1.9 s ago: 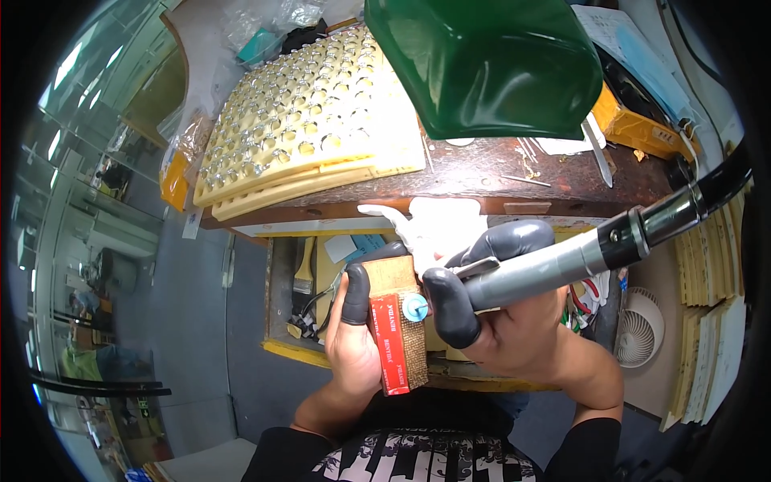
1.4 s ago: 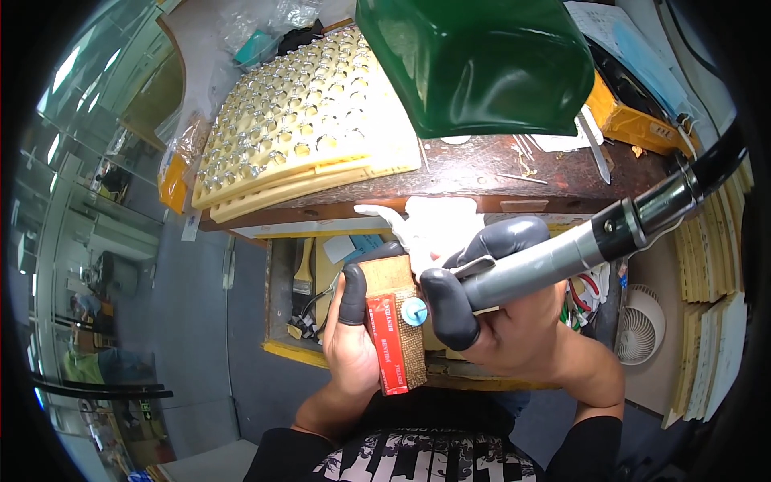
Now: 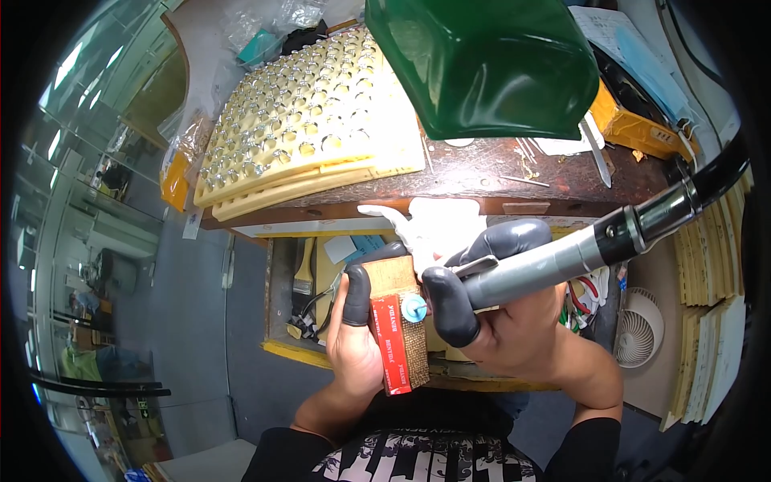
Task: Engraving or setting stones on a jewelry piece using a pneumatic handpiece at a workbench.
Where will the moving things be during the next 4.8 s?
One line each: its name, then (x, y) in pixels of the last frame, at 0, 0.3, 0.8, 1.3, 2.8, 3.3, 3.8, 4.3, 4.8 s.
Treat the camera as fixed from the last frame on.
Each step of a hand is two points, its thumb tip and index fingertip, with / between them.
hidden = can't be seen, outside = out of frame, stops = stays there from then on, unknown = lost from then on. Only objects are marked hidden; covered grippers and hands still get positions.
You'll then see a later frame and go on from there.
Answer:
silver rotary handpiece with blue wheel: (547, 264) (544, 262) (545, 263) (546, 263) (550, 262) (545, 263) (537, 262) (524, 261) (530, 263)
right hand: (432, 278)/(438, 282) (433, 276)/(442, 279) (431, 276)/(444, 279) (432, 278)/(442, 278) (435, 280)/(441, 287) (431, 281)/(438, 285) (428, 281)/(453, 277) (419, 289)/(455, 264) (418, 291)/(459, 261)

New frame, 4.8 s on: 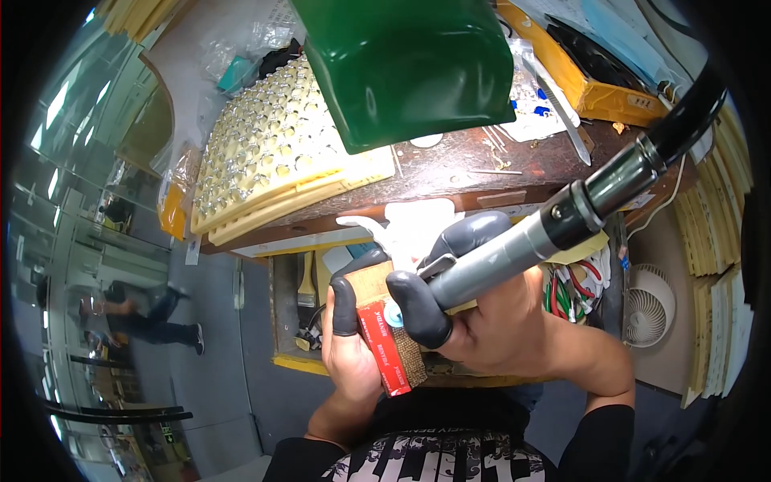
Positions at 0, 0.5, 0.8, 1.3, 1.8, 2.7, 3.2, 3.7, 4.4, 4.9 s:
brown abrasive block with red tape: (384, 329) (384, 329) (383, 328) (392, 328) (381, 325) (349, 328) (353, 326) (353, 323) (360, 321) (373, 317)
silver rotary handpiece with blue wheel: (506, 254) (505, 255) (502, 252) (539, 244) (599, 269) (598, 297) (613, 290) (601, 292) (588, 266) (585, 262)
left hand: (328, 289)/(375, 258) (328, 290)/(373, 260) (325, 287)/(372, 262) (333, 283)/(376, 257) (331, 277)/(382, 259) (310, 288)/(350, 286) (315, 286)/(358, 287) (312, 278)/(362, 262) (308, 270)/(368, 245) (319, 265)/(379, 242)
right hand: (395, 294)/(431, 261) (396, 291)/(430, 269) (398, 290)/(429, 265) (435, 267)/(439, 280) (548, 280)/(537, 269) (560, 304)/(554, 293) (568, 308)/(583, 291) (554, 303)/(580, 283) (535, 275)/(561, 235) (499, 288)/(527, 242)

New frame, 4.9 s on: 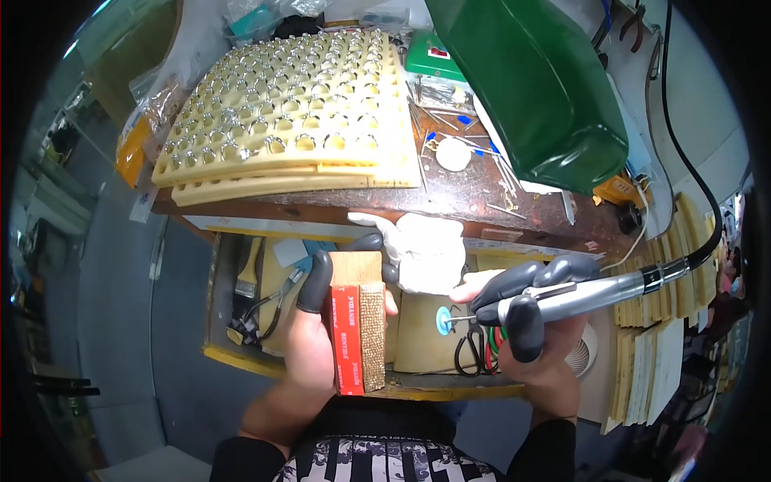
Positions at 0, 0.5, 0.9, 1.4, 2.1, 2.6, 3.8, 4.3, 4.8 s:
silver rotary handpiece with blue wheel: (578, 298) (567, 315) (554, 342) (544, 313) (529, 308) stops
right hand: (509, 310)/(531, 277) (483, 332)/(510, 297) (457, 350)/(455, 323) (448, 331)/(454, 295) (439, 313)/(431, 307) (433, 301)/(428, 302) (432, 298)/(429, 309) (434, 297)/(427, 304) (431, 301)/(427, 302)

